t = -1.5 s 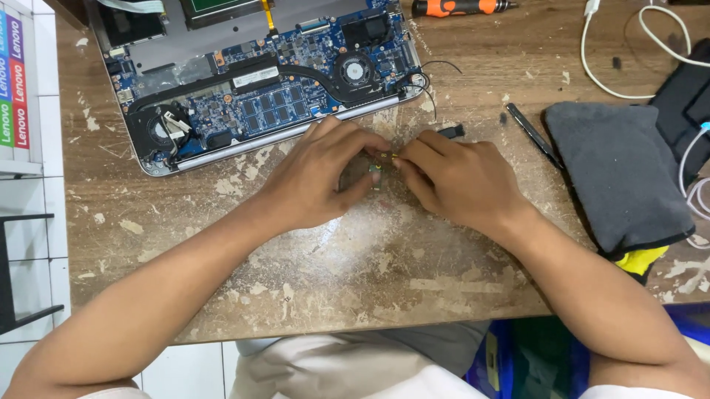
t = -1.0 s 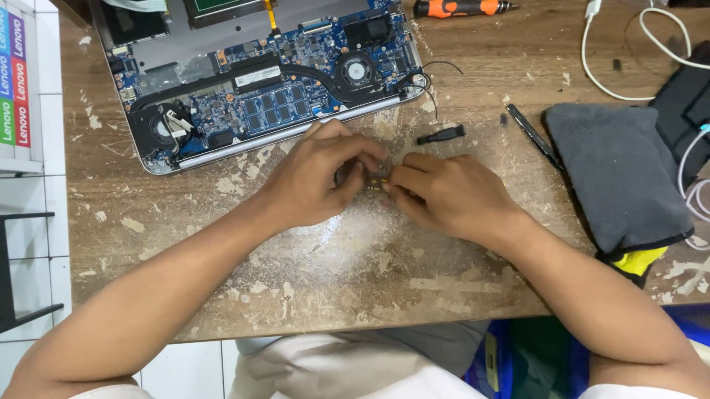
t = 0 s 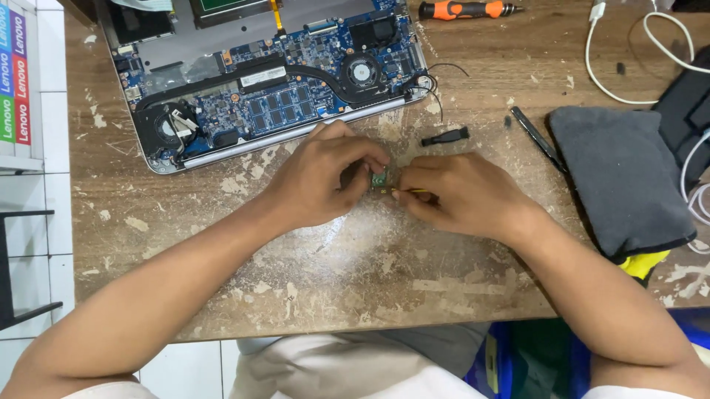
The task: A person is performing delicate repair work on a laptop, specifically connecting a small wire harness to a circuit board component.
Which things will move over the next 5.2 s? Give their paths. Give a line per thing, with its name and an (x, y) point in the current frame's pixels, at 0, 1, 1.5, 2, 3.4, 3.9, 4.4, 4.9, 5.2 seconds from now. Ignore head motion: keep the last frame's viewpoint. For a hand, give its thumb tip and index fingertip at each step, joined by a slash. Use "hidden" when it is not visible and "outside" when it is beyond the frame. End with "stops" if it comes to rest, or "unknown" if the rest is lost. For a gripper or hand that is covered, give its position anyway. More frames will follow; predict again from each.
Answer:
yellow-handled small brush: (413, 191) (390, 181) (390, 194) (393, 192) (402, 197) (383, 200) (393, 178) (396, 197) (400, 194)
right hand: (406, 195)/(403, 197) (396, 183)/(403, 186) (396, 193)/(399, 199) (393, 194)/(397, 195) (404, 197)/(404, 202) (391, 202)/(393, 208) (401, 183)/(407, 185) (400, 198)/(406, 200) (402, 196)/(403, 201)

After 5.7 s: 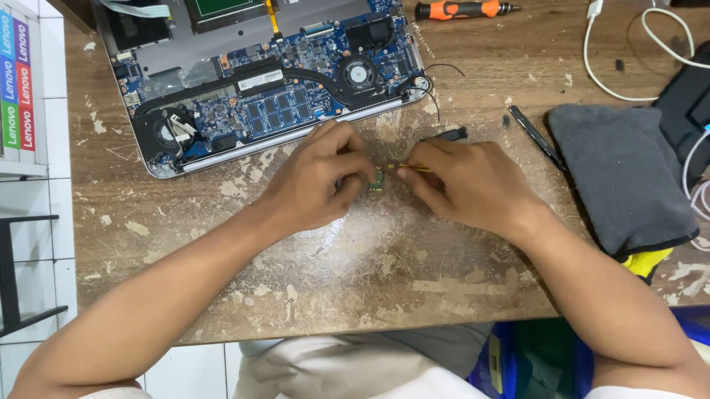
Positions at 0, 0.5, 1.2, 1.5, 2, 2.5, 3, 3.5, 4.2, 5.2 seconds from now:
yellow-handled small brush: (413, 168) (385, 175) (391, 165) (391, 162) (390, 173) (388, 187) (389, 190) (392, 182) (384, 185) (393, 177)
right hand: (408, 174)/(411, 173) (396, 181)/(397, 182) (401, 173)/(402, 177) (402, 171)/(404, 174) (399, 181)/(401, 185) (399, 191)/(401, 195) (400, 193)/(400, 196) (398, 190)/(404, 192) (393, 188)/(398, 193) (398, 184)/(402, 187)

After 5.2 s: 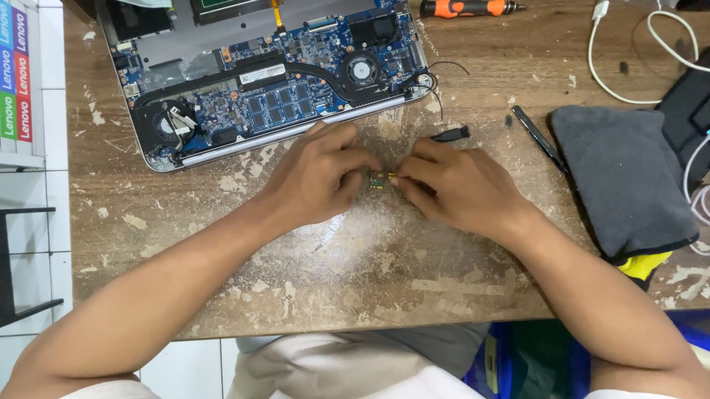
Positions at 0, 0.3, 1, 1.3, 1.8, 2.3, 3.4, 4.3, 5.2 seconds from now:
yellow-handled small brush: (394, 175) (391, 194) (387, 196) (390, 177) (386, 193) (392, 178) (402, 196) (386, 192) (394, 181)
right hand: (399, 182)/(403, 185) (399, 197)/(398, 200) (397, 198)/(399, 201) (397, 184)/(403, 186) (394, 198)/(399, 202) (399, 186)/(408, 187) (401, 200)/(404, 206) (394, 197)/(402, 198) (399, 186)/(402, 189)

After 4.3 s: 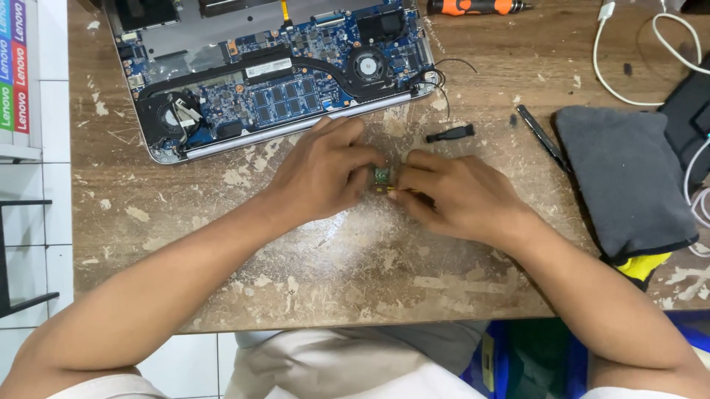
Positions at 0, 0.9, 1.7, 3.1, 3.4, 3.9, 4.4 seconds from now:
yellow-handled small brush: (392, 190) (400, 179) (415, 189) (396, 185) (394, 180) (417, 186) (420, 192)

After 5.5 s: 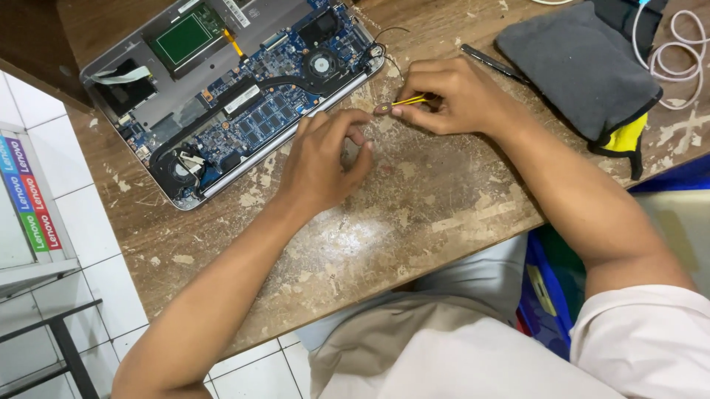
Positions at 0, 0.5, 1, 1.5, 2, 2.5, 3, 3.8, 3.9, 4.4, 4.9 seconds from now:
yellow-handled small brush: (410, 101) (413, 100) (413, 101) (414, 105) (401, 125) (400, 128) (403, 129) (405, 128) (405, 129) (393, 139) (407, 131)
left hand: (369, 148)/(371, 124) (350, 132)/(339, 90) (368, 146)/(363, 122) (362, 158)/(368, 153) (367, 144)/(366, 137) (362, 143)/(363, 137) stops
right hand: (393, 112)/(402, 107) (394, 113)/(402, 106) (395, 114)/(404, 107) (396, 116)/(406, 112) (385, 139)/(392, 131) (379, 145)/(393, 136) (380, 145)/(395, 139) (385, 144)/(402, 136) (388, 144)/(402, 138) (376, 149)/(389, 146) (384, 146)/(402, 142)

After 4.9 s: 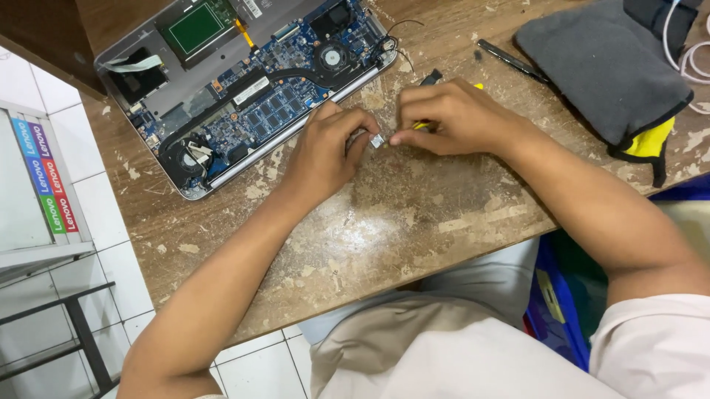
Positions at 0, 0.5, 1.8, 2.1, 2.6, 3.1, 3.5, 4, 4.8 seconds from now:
yellow-handled small brush: (418, 126) (413, 130) (427, 130) (430, 79) (421, 117) (491, 77) stops
short black brush: (430, 79) (430, 79) (430, 79) (430, 79) (430, 79) (434, 85) (427, 110) (409, 109) (403, 105)
left hand: (368, 138)/(373, 136) (374, 142)/(375, 136) (373, 141)/(375, 135) (381, 140)/(379, 132) (383, 149)/(381, 130) (382, 151)/(382, 134) (382, 154)/(385, 132) (381, 158)/(381, 124) (380, 153)/(383, 121)
right hand: (394, 141)/(412, 137) (388, 148)/(407, 142) (400, 152)/(417, 144) (431, 84)/(434, 76) (419, 122)/(417, 112) (429, 92)/(430, 80) (415, 132)/(410, 126) (397, 128)/(397, 123) (396, 119)/(398, 113)

